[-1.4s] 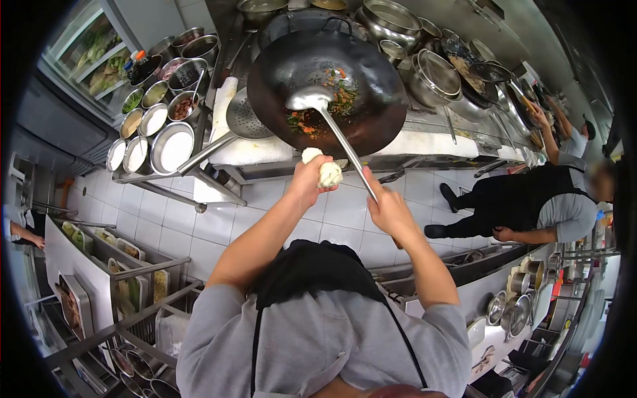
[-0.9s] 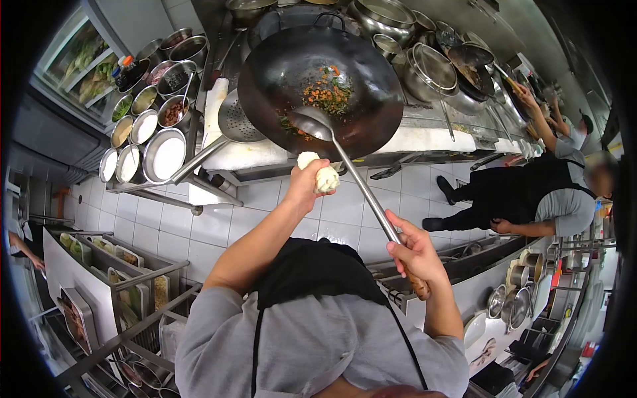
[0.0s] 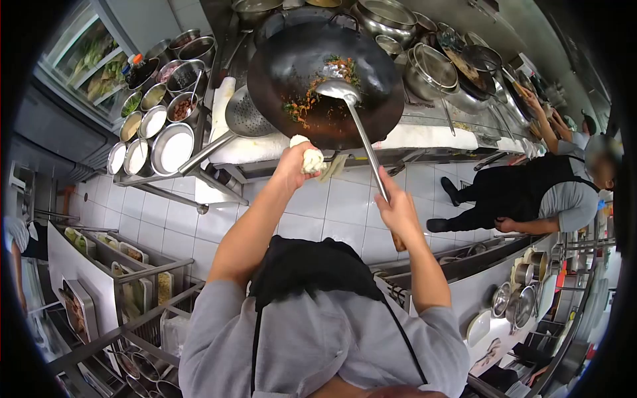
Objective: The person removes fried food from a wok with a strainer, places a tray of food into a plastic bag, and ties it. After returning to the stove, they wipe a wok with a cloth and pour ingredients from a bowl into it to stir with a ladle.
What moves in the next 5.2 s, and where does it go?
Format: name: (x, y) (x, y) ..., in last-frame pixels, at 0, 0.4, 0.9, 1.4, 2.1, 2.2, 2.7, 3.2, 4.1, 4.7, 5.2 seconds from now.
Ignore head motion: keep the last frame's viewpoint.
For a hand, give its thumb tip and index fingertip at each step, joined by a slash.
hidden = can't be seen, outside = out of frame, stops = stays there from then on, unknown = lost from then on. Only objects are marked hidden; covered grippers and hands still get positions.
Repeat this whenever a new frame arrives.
steel ladle with wooden handle: (367, 147) (386, 136) (376, 114) (358, 145) (378, 137) (374, 140) (371, 149) (366, 131) (354, 144) (356, 148) (351, 152)
right hand: (381, 197)/(384, 167) (380, 181)/(392, 158) (372, 141)/(381, 125) (366, 187)/(369, 163) (376, 175)/(384, 155) (373, 174)/(379, 157) (375, 194)/(381, 169) (368, 173)/(375, 149) (356, 190)/(365, 167) (358, 192)/(367, 167) (354, 199)/(361, 173)

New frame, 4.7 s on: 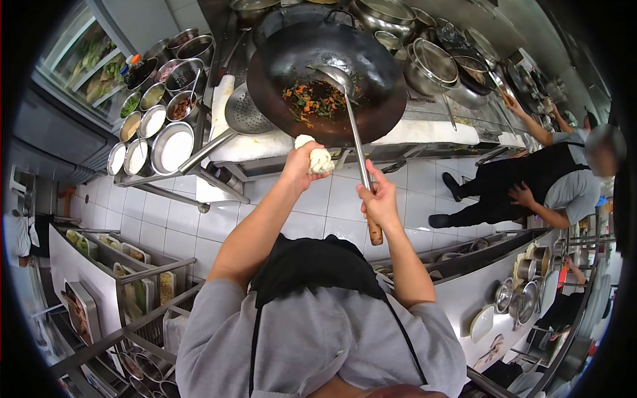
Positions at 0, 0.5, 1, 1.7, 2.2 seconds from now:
steel ladle with wooden handle: (357, 143) (352, 148) (367, 163) (358, 145) (370, 159)
right hand: (360, 188)/(368, 162) (356, 195)/(363, 169) (392, 225)/(394, 195) (358, 185)/(366, 161) (379, 210)/(386, 179)

